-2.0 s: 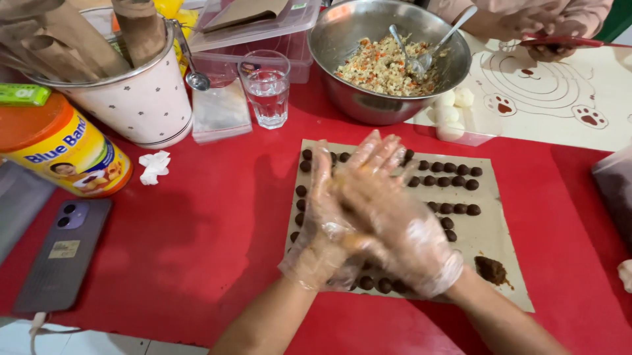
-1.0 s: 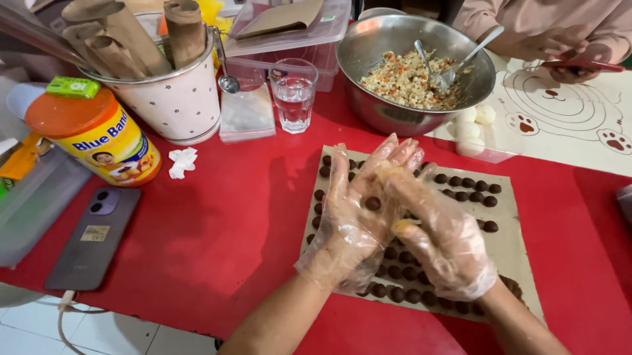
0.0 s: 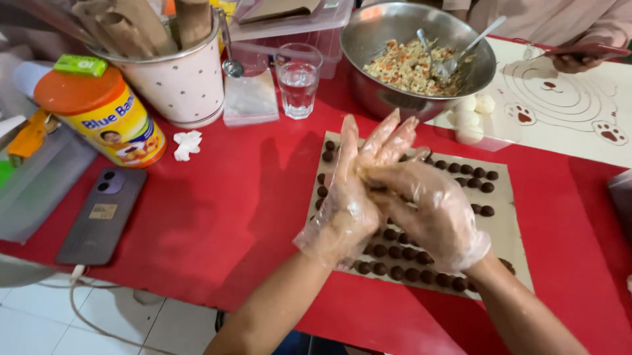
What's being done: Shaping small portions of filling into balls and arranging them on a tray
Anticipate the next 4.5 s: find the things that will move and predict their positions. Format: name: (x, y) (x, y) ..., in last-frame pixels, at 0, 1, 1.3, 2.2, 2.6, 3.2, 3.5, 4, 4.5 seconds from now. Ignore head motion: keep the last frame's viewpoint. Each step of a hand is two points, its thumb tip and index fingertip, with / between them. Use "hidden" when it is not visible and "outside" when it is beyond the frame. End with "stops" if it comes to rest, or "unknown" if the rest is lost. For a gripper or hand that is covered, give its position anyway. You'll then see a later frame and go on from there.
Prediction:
small brown filling ball: (376, 187) (334, 151) (329, 162) (333, 149) (335, 152) (338, 156) hidden hidden hidden
left hand: (344, 127)/(399, 116) (206, 112)/(250, 82) (207, 111)/(253, 84) (211, 115)/(246, 91) (216, 115)/(253, 94) (260, 109)/(291, 97) (370, 139)/(394, 138) (458, 186)/(467, 181) (461, 205)/(465, 194)
right hand: (371, 195)/(367, 175) (339, 150)/(331, 143) (331, 167)/(319, 159) (340, 148)/(331, 142) (331, 164)/(312, 166) (339, 160)/(334, 151) (385, 160)/(374, 140) (469, 199)/(473, 187) (469, 210)/(470, 205)

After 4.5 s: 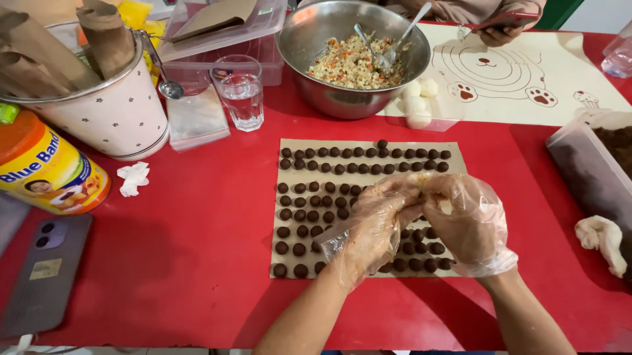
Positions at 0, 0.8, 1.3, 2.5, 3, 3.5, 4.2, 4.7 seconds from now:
left hand: (417, 189)/(418, 178) (414, 192)/(413, 182) (414, 189)/(422, 180) (339, 155)/(377, 147) (323, 154)/(366, 136) (322, 153)/(364, 133) (312, 151)/(359, 127) (308, 150)/(357, 127)
right hand: (426, 192)/(425, 187) (496, 220)/(488, 210) (490, 230)/(485, 232) (379, 187)/(371, 171) (368, 194)/(358, 181) (348, 198)/(337, 190) (356, 205)/(347, 188) (368, 212)/(339, 190)

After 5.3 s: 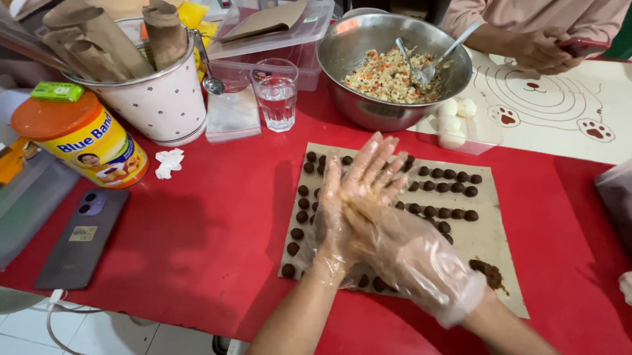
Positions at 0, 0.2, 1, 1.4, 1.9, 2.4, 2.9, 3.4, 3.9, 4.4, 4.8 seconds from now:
small brown filling ball: hidden hidden (369, 203) hidden hidden hidden hidden hidden hidden (370, 216) (389, 229)
left hand: (330, 158)/(378, 139) (327, 160)/(376, 139) (331, 158)/(382, 140) (327, 162)/(377, 138) (327, 160)/(378, 137) (334, 166)/(385, 144) (327, 163)/(375, 139) (339, 167)/(385, 147) (322, 160)/(374, 137) (336, 168)/(392, 146) (364, 171)/(418, 160)
right hand: (386, 234)/(354, 213) (358, 251)/(360, 195) (381, 228)/(367, 183) (347, 257)/(350, 185) (357, 253)/(363, 206) (351, 257)/(364, 189) (347, 270)/(360, 187) (361, 241)/(354, 211) (340, 272)/(336, 198) (366, 239)/(360, 177) (522, 225)/(526, 219)

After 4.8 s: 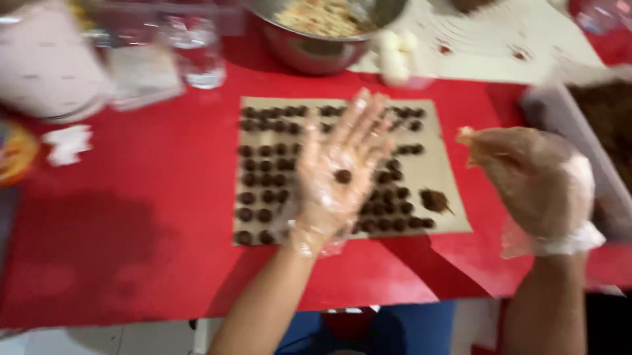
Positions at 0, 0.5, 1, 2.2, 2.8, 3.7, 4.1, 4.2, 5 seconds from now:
small brown filling ball: (343, 177) (351, 184) (351, 184) (350, 185) (344, 189) (318, 154) (311, 160) (312, 159) (319, 150)
left hand: (309, 119)/(364, 99) (323, 124)/(376, 105) (321, 122)/(377, 105) (324, 124)/(377, 108) (315, 124)/(371, 107) (278, 88)/(339, 68) (277, 97)/(331, 79) (286, 101)/(331, 82) (289, 100)/(348, 84)
right hand: (466, 151)/(470, 144) (448, 216)/(446, 197) (454, 204)/(452, 201) (457, 210)/(456, 208) (355, 192)/(340, 177) (332, 162)/(314, 134) (320, 167)/(307, 139) (317, 168)/(307, 146) (334, 151)/(315, 134)

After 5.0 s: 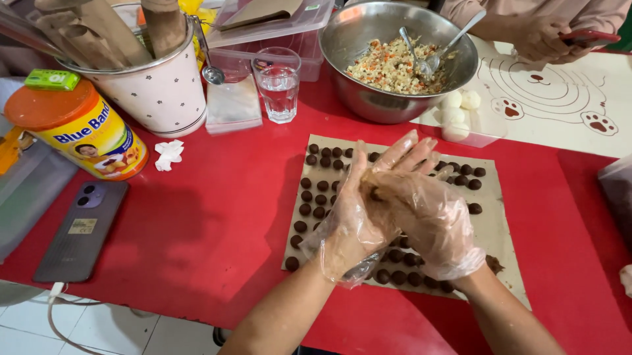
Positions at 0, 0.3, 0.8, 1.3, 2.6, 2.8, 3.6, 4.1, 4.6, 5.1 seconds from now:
left hand: (356, 147)/(413, 138) (339, 143)/(395, 129) (327, 141)/(384, 121) (327, 143)/(384, 123) (329, 141)/(387, 124) (325, 143)/(382, 122) (321, 139)/(378, 118) (319, 141)/(375, 119) (312, 138)/(368, 115) (302, 140)/(359, 112)
right hand: (391, 198)/(376, 180) (373, 228)/(362, 192) (368, 226)/(354, 188) (364, 222)/(348, 196) (364, 225)/(349, 180) (347, 248)/(342, 185) (359, 235)/(349, 179) (360, 236)/(349, 187) (362, 244)/(346, 188) (342, 272)/(332, 195)

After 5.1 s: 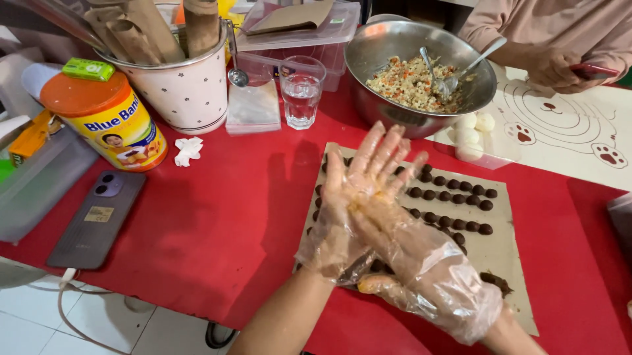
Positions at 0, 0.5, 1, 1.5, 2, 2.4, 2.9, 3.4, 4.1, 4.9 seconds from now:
small brown filling ball: hidden hidden hidden hidden hidden (387, 212) (439, 230) (488, 247) (477, 242) (476, 240)
left hand: (330, 148)/(386, 125) (338, 147)/(394, 128) (331, 150)/(386, 129) (335, 152)/(391, 134) (337, 152)/(390, 133) (354, 157)/(408, 141) (362, 163)/(400, 133) (342, 146)/(383, 117) (236, 142)/(257, 97) (200, 137)/(235, 107)
right hand: (364, 279)/(358, 202) (377, 257)/(369, 199) (360, 273)/(359, 189) (374, 258)/(367, 195) (366, 267)/(365, 201) (381, 218)/(376, 192) (519, 233)/(520, 211) (503, 246)/(505, 244) (488, 247)/(486, 243) (487, 233)/(472, 215)

